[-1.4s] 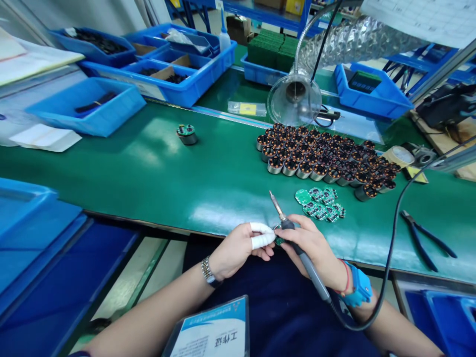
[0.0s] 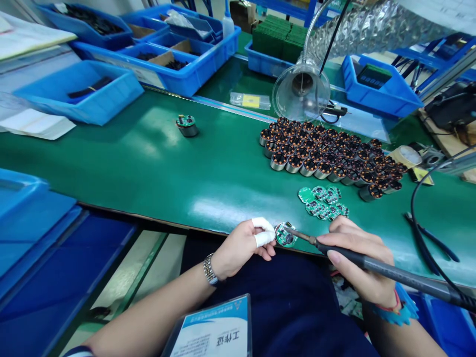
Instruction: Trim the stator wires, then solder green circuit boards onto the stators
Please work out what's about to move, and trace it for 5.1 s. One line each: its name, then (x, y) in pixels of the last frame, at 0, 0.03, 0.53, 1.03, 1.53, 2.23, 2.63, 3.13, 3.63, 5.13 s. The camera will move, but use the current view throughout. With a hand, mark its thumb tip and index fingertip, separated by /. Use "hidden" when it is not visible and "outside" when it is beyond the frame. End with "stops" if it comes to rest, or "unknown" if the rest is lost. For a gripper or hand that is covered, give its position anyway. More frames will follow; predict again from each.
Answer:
soldering iron: (368, 263) (370, 263) (381, 246) (320, 204) (309, 229) (314, 242) (317, 240) (319, 249) (301, 236) (331, 250)
stator with green circuit board: (286, 235) (286, 235) (284, 235) (219, 152) (200, 133) stops
copper-wound stator: (278, 161) (278, 161) (278, 161) (278, 161) (274, 167) (271, 209) (279, 225) (284, 227) stops
round green circuit board: (306, 195) (306, 195) (306, 195) (309, 196) (296, 222) (300, 233) (305, 235) (305, 238) (288, 226) (287, 227)
left hand: (278, 237)/(274, 239) (278, 237)/(274, 239) (285, 254)/(277, 210) (236, 164)/(215, 130) (275, 173)/(277, 168) (262, 223)/(260, 198) (277, 235)/(277, 211) (274, 243)/(282, 237) (277, 222)/(277, 223) (281, 221)/(278, 223)
right hand: (331, 253)/(319, 243) (332, 253)/(321, 242) (351, 228)/(357, 219) (311, 205)/(311, 187) (306, 227)/(295, 215) (300, 247)/(299, 225) (298, 244)/(305, 223) (305, 247)/(306, 229) (286, 236)/(286, 215) (306, 235)/(302, 221)

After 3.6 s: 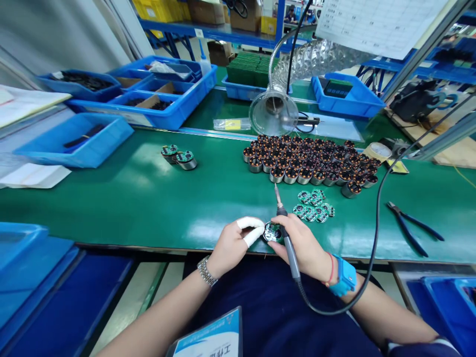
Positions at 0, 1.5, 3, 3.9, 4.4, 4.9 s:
soldering iron: (287, 239) (308, 246) (304, 241) (296, 239) (295, 239) (326, 269)
right hand: (274, 242)/(271, 222) (287, 236)/(280, 224) (288, 243)/(282, 225) (280, 241)/(274, 220) (278, 241)/(272, 220) (301, 259)/(285, 249)

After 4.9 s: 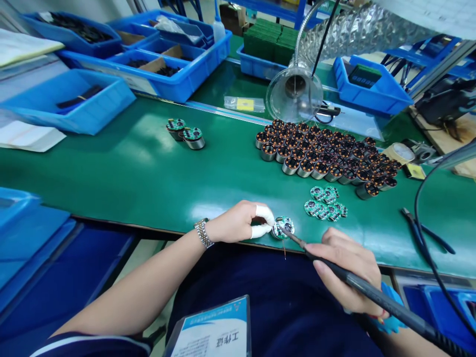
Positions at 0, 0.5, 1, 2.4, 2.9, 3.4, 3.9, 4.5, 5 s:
soldering iron: (353, 280) (348, 282) (351, 278) (302, 251) (349, 252) (354, 237) (355, 237) (352, 234) (402, 235)
copper-wound stator: (282, 230) (281, 230) (281, 230) (280, 243) (283, 240) (283, 239) stops
round green circuit board: (283, 227) (283, 227) (283, 227) (281, 242) (284, 238) stops
left hand: (268, 228)/(274, 233) (268, 228)/(273, 233) (268, 228)/(273, 233) (277, 239)/(275, 239) (277, 238)/(274, 238) (275, 236)/(275, 238) (274, 237)/(274, 238) (275, 238)/(274, 239) (281, 256)/(273, 214)
right hand: (320, 263)/(306, 251) (313, 265)/(297, 251) (319, 262)/(305, 250) (288, 242)/(275, 233) (318, 243)/(308, 227) (316, 240)/(305, 236) (323, 238)/(312, 234) (317, 236)/(307, 233) (369, 230)/(358, 222)

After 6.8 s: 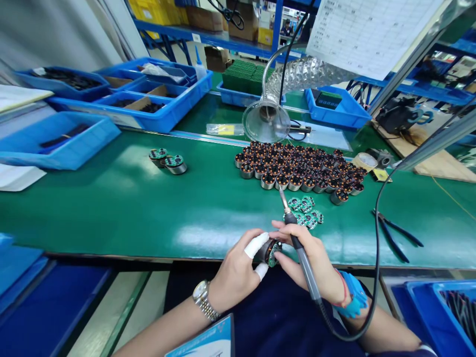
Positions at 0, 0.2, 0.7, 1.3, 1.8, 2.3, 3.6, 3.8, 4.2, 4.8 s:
soldering iron: (299, 249) (298, 249) (314, 241) (352, 228) (367, 214) (355, 209) (325, 224) (324, 239) (323, 245) (317, 246)
copper-wound stator: (266, 252) (267, 251) (265, 251) (183, 191) (179, 176) stops
round green circuit board: (274, 254) (274, 253) (272, 253) (182, 186) (176, 171) stops
copper-wound stator: (339, 196) (339, 196) (339, 196) (339, 196) (339, 196) (340, 207) (246, 232) (246, 232) (251, 235) (258, 235)
round green circuit board: (311, 222) (311, 222) (311, 222) (311, 222) (311, 222) (311, 222) (312, 220) (312, 234) (308, 239) (297, 238)
left hand: (260, 258)/(271, 234) (261, 257)/(271, 236) (267, 264)/(269, 239) (196, 193)/(180, 186) (224, 207)/(211, 188) (237, 225)/(232, 209) (253, 239)/(241, 222) (254, 239)/(242, 222) (257, 242)/(248, 223) (257, 254)/(261, 246)
right hand: (279, 257)/(277, 234) (279, 254)/(275, 234) (294, 237)/(293, 221) (333, 226)/(342, 210) (350, 217)/(357, 203) (342, 212)/(347, 198) (314, 228)/(314, 212) (310, 240)/(315, 223) (315, 249)/(309, 237) (300, 248)/(305, 232)

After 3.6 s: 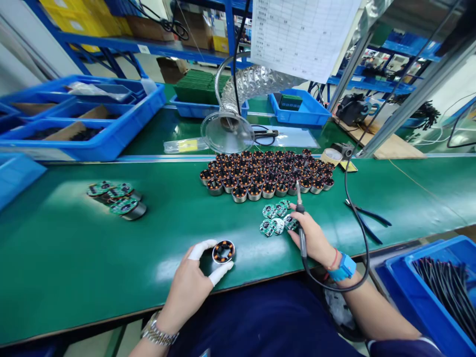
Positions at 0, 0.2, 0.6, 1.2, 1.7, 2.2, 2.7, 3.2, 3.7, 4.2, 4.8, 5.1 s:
soldering iron: (301, 226) (303, 241) (302, 248) (295, 252) (252, 252) (252, 250) (242, 258) (266, 263) (272, 268) (271, 269) (254, 254) (256, 254)
copper-wound stator: (223, 254) (223, 253) (228, 255) (233, 256) (233, 256) (232, 256) (228, 259) (234, 254) (233, 254) stops
round green circuit board: (290, 224) (292, 239) (288, 244) (277, 248) (236, 251) (237, 251) (232, 256) (238, 251) (238, 250) (238, 251) stops
left hand: (229, 261)/(215, 244) (230, 261)/(216, 244) (234, 263)/(223, 244) (234, 277)/(237, 267) (217, 256)/(226, 242) (225, 258)/(226, 259) (229, 252)/(229, 255) (226, 248)/(228, 253) (227, 249)/(228, 252) (226, 250)/(228, 252) (225, 250)/(226, 253) (224, 246)/(226, 244)
right hand: (293, 232)/(290, 216) (290, 246)/(292, 228) (296, 254)/(288, 243) (280, 258)/(281, 240) (237, 264)/(234, 244) (236, 265)/(233, 244) (232, 256)/(218, 251) (249, 261)/(237, 246) (251, 267)/(236, 259) (251, 268)/(235, 259) (242, 264)/(233, 247) (242, 262)/(234, 246)

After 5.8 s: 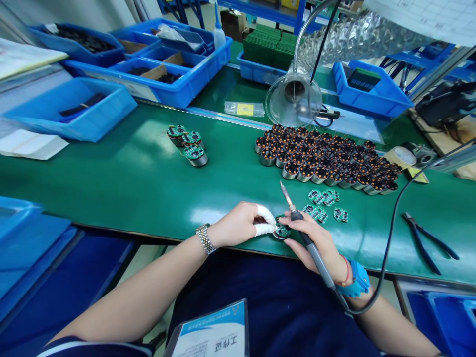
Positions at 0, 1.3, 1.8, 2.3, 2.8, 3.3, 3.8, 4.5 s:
soldering iron: (309, 244) (342, 270) (343, 270) (303, 231) (304, 237) (300, 245) (306, 252) (347, 252)
left hand: (274, 229)/(278, 233) (270, 228)/(274, 229) (270, 228)/(274, 230) (270, 228)/(274, 228) (281, 252)/(286, 253) (276, 237)/(274, 238) stops
right hand: (290, 242)/(285, 225) (311, 258)/(297, 247) (314, 258)/(300, 247) (291, 236)/(280, 218) (287, 243)/(283, 220) (285, 241)/(276, 228) (290, 241)/(281, 234) (311, 246)/(299, 241)

